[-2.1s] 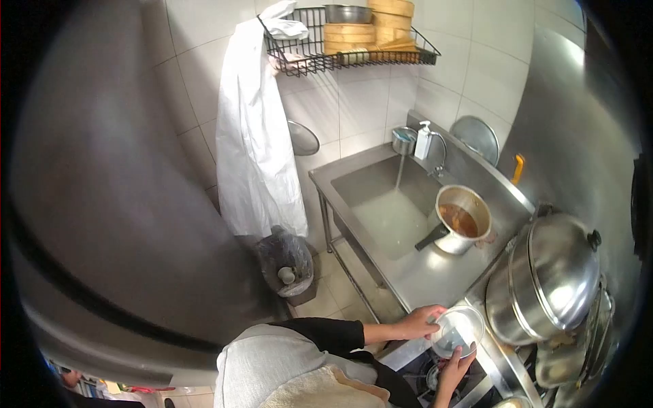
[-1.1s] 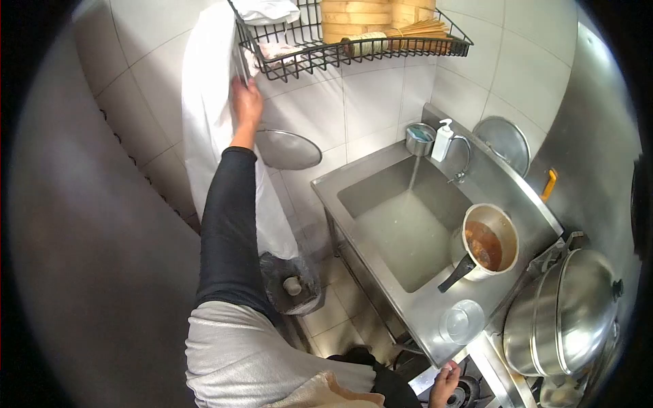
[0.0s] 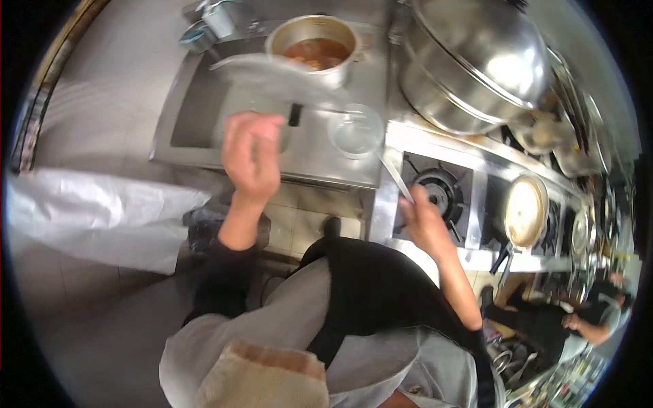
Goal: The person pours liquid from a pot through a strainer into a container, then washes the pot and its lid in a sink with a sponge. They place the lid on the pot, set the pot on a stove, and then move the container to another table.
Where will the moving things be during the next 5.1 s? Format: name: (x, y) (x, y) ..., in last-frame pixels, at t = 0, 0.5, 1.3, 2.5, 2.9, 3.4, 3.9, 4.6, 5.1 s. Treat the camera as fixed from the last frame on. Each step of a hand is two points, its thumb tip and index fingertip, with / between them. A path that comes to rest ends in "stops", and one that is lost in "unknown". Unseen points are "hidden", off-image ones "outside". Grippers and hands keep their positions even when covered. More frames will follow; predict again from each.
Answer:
long-handled mesh strainer: (281, 80) (434, 115) (375, 119) (391, 125) (384, 131) (386, 133) (391, 133) (389, 137) (396, 136)
metal pot with black handle: (312, 49) (312, 51) (278, 62) (292, 73) (284, 73) (285, 72) (289, 73) (288, 74) (296, 70)
left hand: (279, 124)/(283, 109) (311, 83)/(309, 93) (277, 137)/(266, 132) (284, 161)/(272, 150) (280, 162)/(267, 154) (281, 162)/(268, 154) (284, 162)/(272, 152) (281, 163)/(269, 155) (286, 163)/(273, 153)
right hand: (402, 200)/(408, 197) (440, 260)/(435, 268) (428, 234)/(422, 226) (424, 225)/(416, 208) (420, 227)/(416, 219) (420, 227)/(418, 220) (424, 226)/(418, 217) (423, 226)/(420, 220) (426, 229)/(425, 226)

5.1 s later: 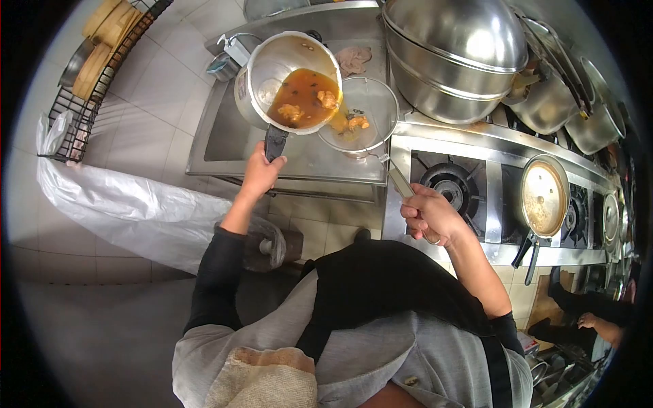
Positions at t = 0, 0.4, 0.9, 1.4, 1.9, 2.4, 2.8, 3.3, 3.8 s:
long-handled mesh strainer: (358, 114) (364, 116) (363, 115) (362, 115) (345, 105) (260, 111) (252, 121) (259, 117) (252, 106)
metal pot with black handle: (292, 84) (296, 84) (294, 80) (293, 80) (263, 81) (226, 91) (221, 104) (222, 87) (211, 73)
left hand: (285, 155)/(276, 149) (287, 156)/(277, 149) (286, 153)/(275, 145) (285, 152)/(275, 144) (267, 144)/(256, 142) (220, 146)/(209, 141) (217, 155)/(206, 149) (214, 145)/(205, 136) (202, 132)/(191, 121)
right hand: (408, 200)/(408, 197) (410, 203)/(407, 195) (413, 202)/(411, 199) (412, 201)/(409, 197) (403, 182)/(399, 175) (311, 145)/(310, 144) (293, 154)/(295, 152) (299, 157)/(300, 155) (301, 155)/(301, 152)

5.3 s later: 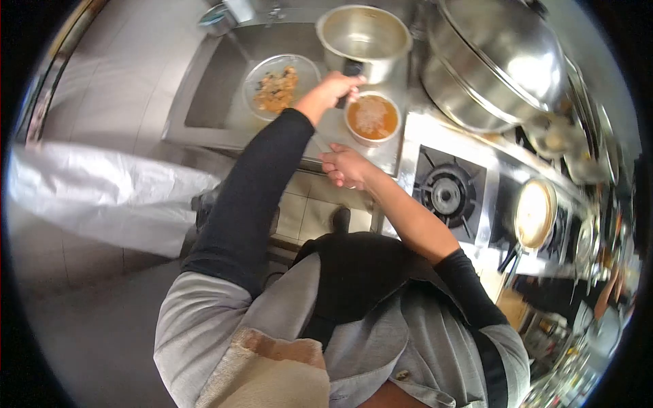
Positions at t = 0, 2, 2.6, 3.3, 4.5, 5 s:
long-handled mesh strainer: (281, 87) (225, 228) (281, 56) outside (249, 29) (248, 62)
left hand: (366, 75)/(358, 82) (352, 343)/(348, 341) (267, 210)/(248, 203) (253, 13)/(256, 21) outside (241, 86)/(242, 87)
right hand: (322, 155)/(326, 147) (263, 229)/(265, 230) (388, 178)/(378, 168) (350, 53)/(347, 44) (251, 67)/(255, 58) (259, 18)/(257, 21)

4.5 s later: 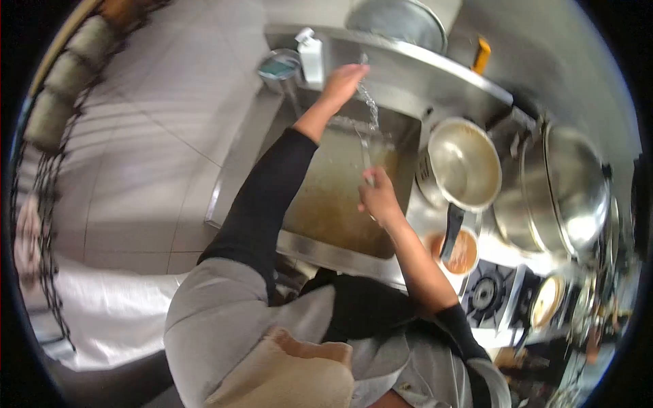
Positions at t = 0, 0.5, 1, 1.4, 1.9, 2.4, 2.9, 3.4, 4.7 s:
long-handled mesh strainer: (359, 128) (336, 158) (322, 161) (330, 150) (349, 140) (335, 147) (332, 135) (323, 144) (353, 162)
green and blue sponge: (278, 67) (278, 67) (280, 63) (282, 60) (335, 120) (323, 108) (340, 116) (328, 123) (278, 68)
left hand: (364, 72)/(359, 74) (327, 190)/(328, 191) (291, 220)/(282, 218) (285, 202)/(271, 203) (288, 189)/(272, 189) (271, 191)/(255, 190) (272, 192)/(258, 193) (293, 203)/(287, 203) (306, 139)/(311, 126)
right hand: (361, 188)/(364, 174) (357, 103)/(353, 104) (274, 68)/(269, 67) (284, 57)/(289, 49) (329, 121)/(335, 110) (321, 104)/(330, 95) (335, 117)/(341, 112) (332, 121)/(337, 113) (346, 87)/(342, 85)

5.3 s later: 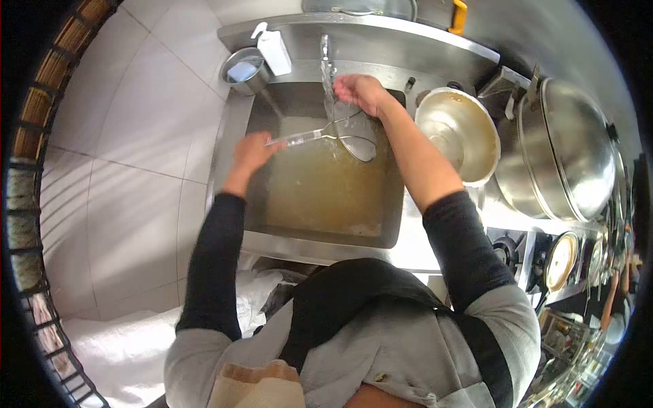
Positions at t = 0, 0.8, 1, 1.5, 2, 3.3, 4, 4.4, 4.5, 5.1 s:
long-handled mesh strainer: (355, 136) (313, 131) (354, 151) (357, 149) (305, 127) (229, 98) (231, 92) (464, 117) (473, 90) (479, 103)
metal pot with black handle: (458, 136) (458, 136) (458, 136) (458, 136) (458, 136) (558, 254) (518, 272) stops
curved chrome faucet: (325, 50) (325, 50) (325, 50) (325, 50) (325, 50) (325, 50) hidden hidden hidden (304, 34)
left hand: (287, 143)/(267, 143) (281, 196)/(282, 197) (301, 212)/(311, 217) (295, 253)/(293, 239) (291, 269)/(291, 257) (263, 228)/(266, 225) (305, 215)/(306, 202) (452, 241)/(452, 224) (449, 234)/(453, 219) (298, 43)/(280, 36)
right hand: (340, 82)/(333, 80) (328, 92)/(334, 96) (345, 124)/(344, 121) (423, 175)/(424, 168) (445, 211)/(450, 205) (508, 349)/(514, 350) (494, 316)/(498, 319) (462, 270)/(459, 248) (457, 253)/(449, 242) (461, 250)/(452, 247)

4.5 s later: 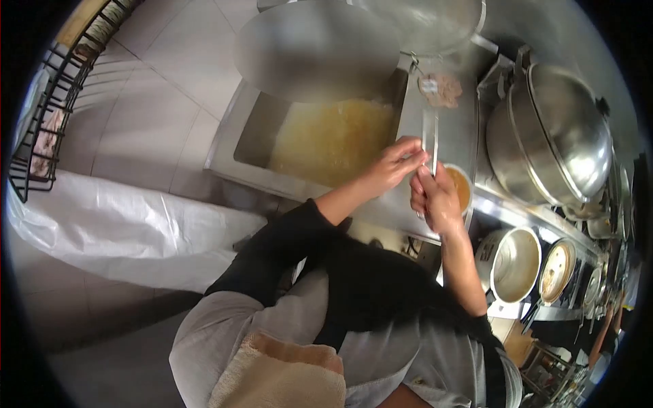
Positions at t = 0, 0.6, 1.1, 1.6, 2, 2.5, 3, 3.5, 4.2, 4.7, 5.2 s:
long-handled mesh strainer: (423, 18) (455, 56) (440, 51) (418, 48) (342, 118) (347, 179) (193, 180) (153, 199) hidden hidden (170, 188)
large white woven sack: (122, 230) (122, 230) (122, 230) (122, 230) (122, 230) (122, 230) (99, 248) (86, 272) hidden hidden (103, 217)
left hand: (418, 147)/(424, 140) (318, 13)/(305, 7) (357, 39)/(355, 44) (349, 68)/(343, 75) (424, 141)/(429, 116) (280, 100)/(269, 96) (27, 252)/(31, 232) unknown
right hand: (426, 167)/(419, 160) (435, 179)/(427, 181) (427, 173)/(421, 175) (441, 178)/(442, 174) (458, 140)/(443, 112) (284, 138)/(278, 111) (96, 204)/(105, 191) (57, 195)/(64, 189) (473, 289)/(475, 295) (462, 301)/(471, 306) (441, 235)/(473, 219)

